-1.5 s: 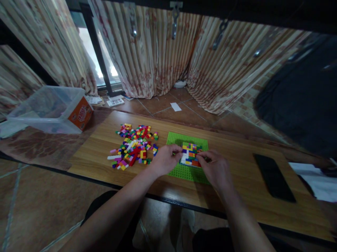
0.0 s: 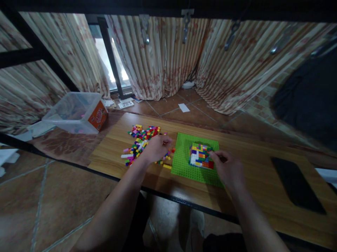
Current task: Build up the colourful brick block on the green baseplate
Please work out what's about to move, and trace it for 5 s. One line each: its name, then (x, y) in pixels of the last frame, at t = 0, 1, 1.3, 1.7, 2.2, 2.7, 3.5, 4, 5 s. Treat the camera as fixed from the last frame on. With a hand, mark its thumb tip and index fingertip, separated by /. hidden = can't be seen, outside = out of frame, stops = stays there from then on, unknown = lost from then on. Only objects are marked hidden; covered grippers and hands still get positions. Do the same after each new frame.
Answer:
small toy brick: hidden (189, 152) (198, 158) (200, 158) (210, 155) (206, 157) (209, 154) (208, 155) hidden
left hand: (170, 146)/(176, 148) (190, 156)/(189, 158) (202, 159)/(199, 162) (205, 161)/(201, 164) (195, 153)/(194, 158) (194, 156)/(194, 159) (194, 156)/(194, 160) (191, 155)/(191, 159) (160, 131)/(161, 134)
right hand: (211, 153)/(211, 158) (201, 157)/(198, 155) (198, 160)/(194, 159) (201, 163)/(198, 162) (212, 157)/(210, 157) (208, 158)/(206, 158) (209, 157)/(208, 157) (208, 156)/(208, 156) (162, 167)/(160, 162)

